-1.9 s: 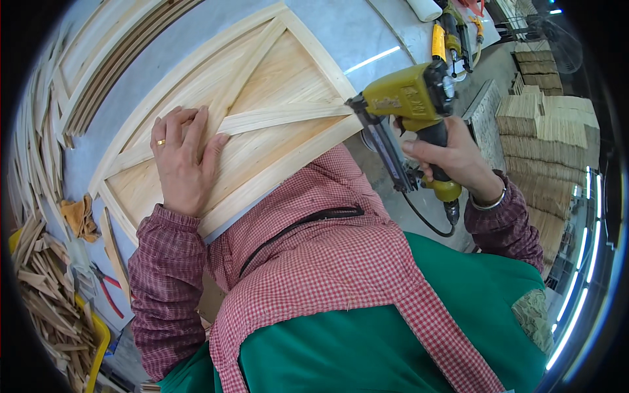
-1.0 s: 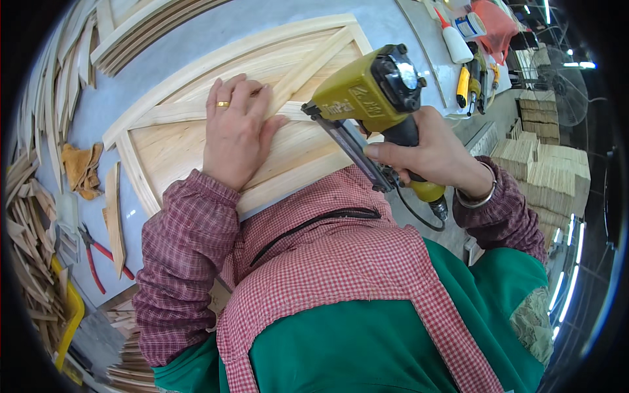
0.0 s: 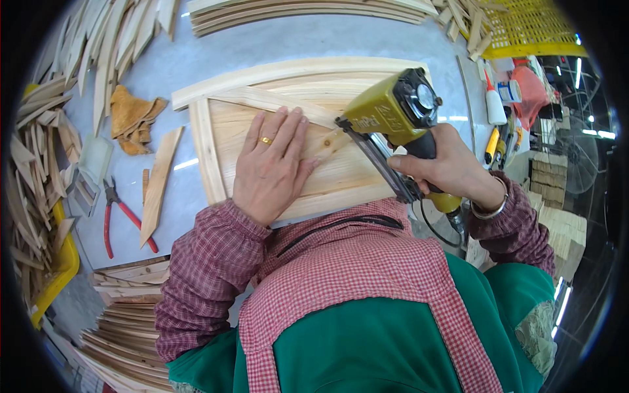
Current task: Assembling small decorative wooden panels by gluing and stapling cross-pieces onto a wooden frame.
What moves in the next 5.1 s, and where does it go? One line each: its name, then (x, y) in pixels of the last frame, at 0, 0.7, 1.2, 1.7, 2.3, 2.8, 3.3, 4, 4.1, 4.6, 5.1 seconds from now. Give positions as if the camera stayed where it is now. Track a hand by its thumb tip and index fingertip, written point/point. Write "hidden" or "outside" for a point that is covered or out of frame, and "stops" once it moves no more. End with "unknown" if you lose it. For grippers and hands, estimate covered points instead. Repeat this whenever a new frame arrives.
olive-green pneumatic nail gun: (398, 123) (302, 75) (449, 88) (491, 141) (495, 143) (498, 145) (471, 108) stops
wooden panel with X brace: (314, 136) (307, 151) (320, 142) (332, 132) (335, 135) (353, 132) (344, 132) (249, 141) (167, 230) outside (130, 380)
plain framed wooden panel: outside outside outside outside outside outside outside outside outside outside (314, 115)
left hand: (311, 158)/(304, 119) (259, 107)/(238, 71) (253, 106)/(236, 71) (310, 172)/(315, 140) (350, 179)/(352, 157) (307, 160)/(311, 136) (293, 86)/(291, 62) (115, 242)/(88, 245) (108, 355)/(104, 355) outside outside
right hand: (395, 165)/(393, 151) (310, 120)/(317, 105) (436, 114)/(442, 117) (479, 152)/(481, 159) unknown

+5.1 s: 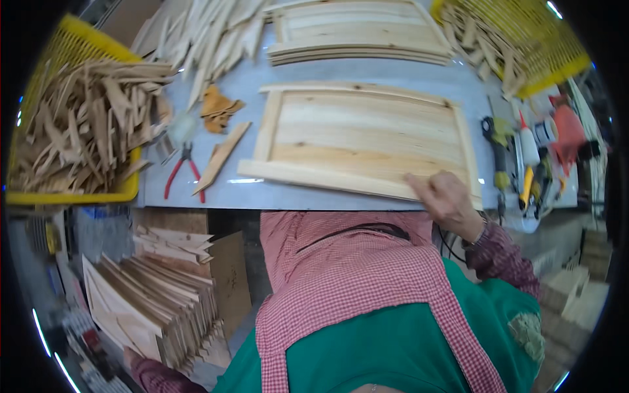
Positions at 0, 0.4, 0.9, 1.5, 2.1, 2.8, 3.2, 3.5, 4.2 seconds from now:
wooden panel with X brace: (120, 314) (109, 294) hidden hidden hidden hidden hidden hidden hidden
plain framed wooden panel: (362, 140) (361, 147) (364, 155) (363, 160) (361, 151) (361, 149) (363, 149) (359, 150) (359, 153)
yellow utility knife: (526, 186) (526, 186) (526, 186) (531, 188) (441, 108) (350, 94) (422, 110) (410, 118) (314, 155)
left hand: (123, 343)/(130, 350) (97, 275)/(91, 270) (286, 160)/(286, 150) (306, 156)/(304, 147) (313, 155)/(311, 146) (316, 156)/(312, 147) (314, 156)/(312, 147) (314, 158)/(312, 150) (267, 173)/(261, 157)
right hand: (431, 192)/(415, 174) (408, 204)/(404, 187) (514, 174)/(517, 170) (525, 191)/(531, 193) (458, 126)/(451, 99) (382, 105)/(356, 89) (451, 125)/(428, 106) (431, 137)/(418, 109) (338, 160)/(326, 139)

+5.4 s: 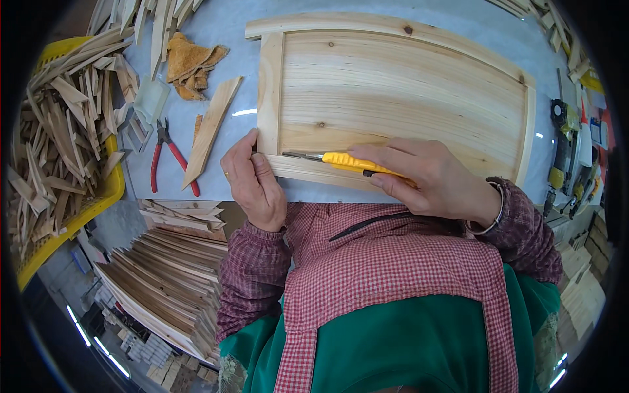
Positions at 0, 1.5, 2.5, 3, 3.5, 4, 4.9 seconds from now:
plain framed wooden panel: (393, 103) (411, 112) (409, 110) (402, 111) (405, 121) (419, 123) (418, 108)
yellow utility knife: (352, 162) (541, 135) (491, 135) (469, 110) (531, 154) (530, 150) (569, 87)
left hand: (254, 155)/(251, 134) (259, 153)/(244, 133) (265, 157)/(248, 135) (265, 159)/(246, 136) (256, 160)/(239, 135) (250, 164)/(233, 144) (245, 155)/(231, 137)
right hand: (381, 179)/(355, 152) (531, 159)/(543, 132) (481, 172)/(495, 134) (471, 148)/(478, 113) (533, 179)/(539, 153) (535, 181)/(535, 150) (568, 99)/(569, 85)

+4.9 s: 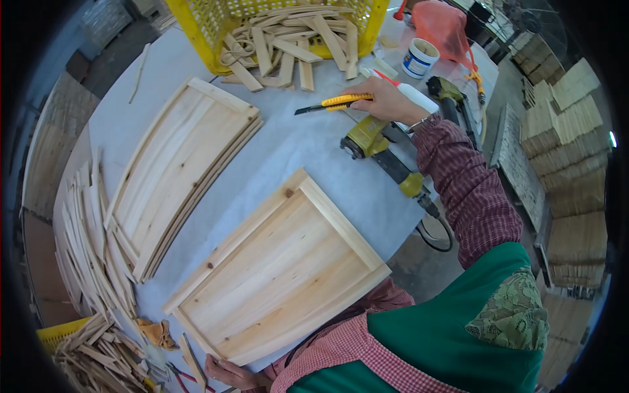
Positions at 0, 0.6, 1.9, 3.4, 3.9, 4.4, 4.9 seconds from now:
plain framed wooden panel: (275, 270) (267, 283) (270, 276) stops
yellow utility knife: (340, 101) (324, 107) stops
white glue bottle with red nozzle: (417, 97) (415, 89) (433, 51) (306, 308) (299, 316) (250, 301) (173, 238)
long wooden strip: hidden hidden (107, 310) (169, 275) (175, 274) (191, 275) (200, 278)
left hand: (219, 362)/(206, 357) (225, 356)/(212, 351) (88, 326)/(89, 308) (119, 290)/(128, 280) (121, 291)/(132, 281) (140, 302)/(146, 277) (159, 319)/(161, 285)
right hand: (357, 103)/(347, 90) (418, 90)/(417, 75) (440, 77)/(436, 57) (309, 386)/(277, 287) (300, 392)/(277, 312) (252, 366)/(220, 309) (175, 277)/(141, 194)

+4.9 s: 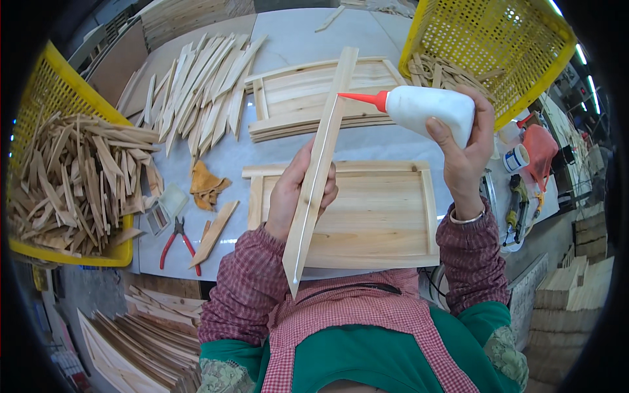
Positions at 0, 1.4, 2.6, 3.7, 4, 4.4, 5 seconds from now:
plain framed wooden panel: (349, 214) (356, 214) (335, 220) (341, 219) (341, 215) stops
white glue bottle with red nozzle: (428, 111) (447, 190) hidden (457, 188) stops
long wooden strip: (320, 167) (348, 209) (345, 215) stops
short wooden strip: hidden hidden (124, 237) (124, 237) (120, 238) (131, 231) (124, 210)
left hand: (302, 149)/(325, 134) (318, 224)/(327, 205) (346, 222)/(348, 207) (179, 220)/(171, 212) (134, 218)/(131, 214) (134, 244)/(129, 232) (136, 214)/(129, 205)
right hand: (429, 121)/(460, 87) (467, 189)/(451, 181) unknown

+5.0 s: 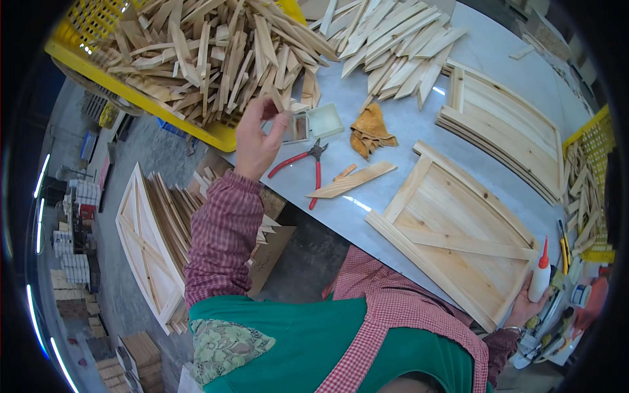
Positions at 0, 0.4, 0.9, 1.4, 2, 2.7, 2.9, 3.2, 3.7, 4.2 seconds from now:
plain framed wooden panel: (462, 236) (463, 241) (471, 247) (478, 250) (478, 250) (478, 250) (478, 250) (478, 250) (459, 238) (462, 239)
white glue bottle with red nozzle: (540, 280) (536, 290) (539, 296) (572, 322) (528, 295) (526, 296) (538, 277) (550, 258) (545, 280) (545, 285)
short wooden strip: (276, 102) (391, 170) (418, 212) (440, 220) (471, 189) (489, 214) (496, 226) (490, 235) (491, 226) (479, 202)
left hand: (284, 113)/(280, 101) (372, 137)/(389, 134) (404, 185)/(402, 175) (418, 198)/(439, 193) (455, 151)/(466, 156) (479, 176)/(488, 172) (483, 190)/(493, 194) (484, 203)/(494, 200) (473, 221)/(488, 212) (462, 200)/(478, 192)
right hand: (549, 286)/(544, 274) (546, 299)/(543, 285) (547, 308)/(546, 290) (573, 332)/(585, 311) (532, 316)/(559, 280) (508, 313)/(556, 293) (521, 291)/(564, 278) (541, 268)/(573, 261) (558, 288)/(555, 272) (557, 295)/(555, 277)

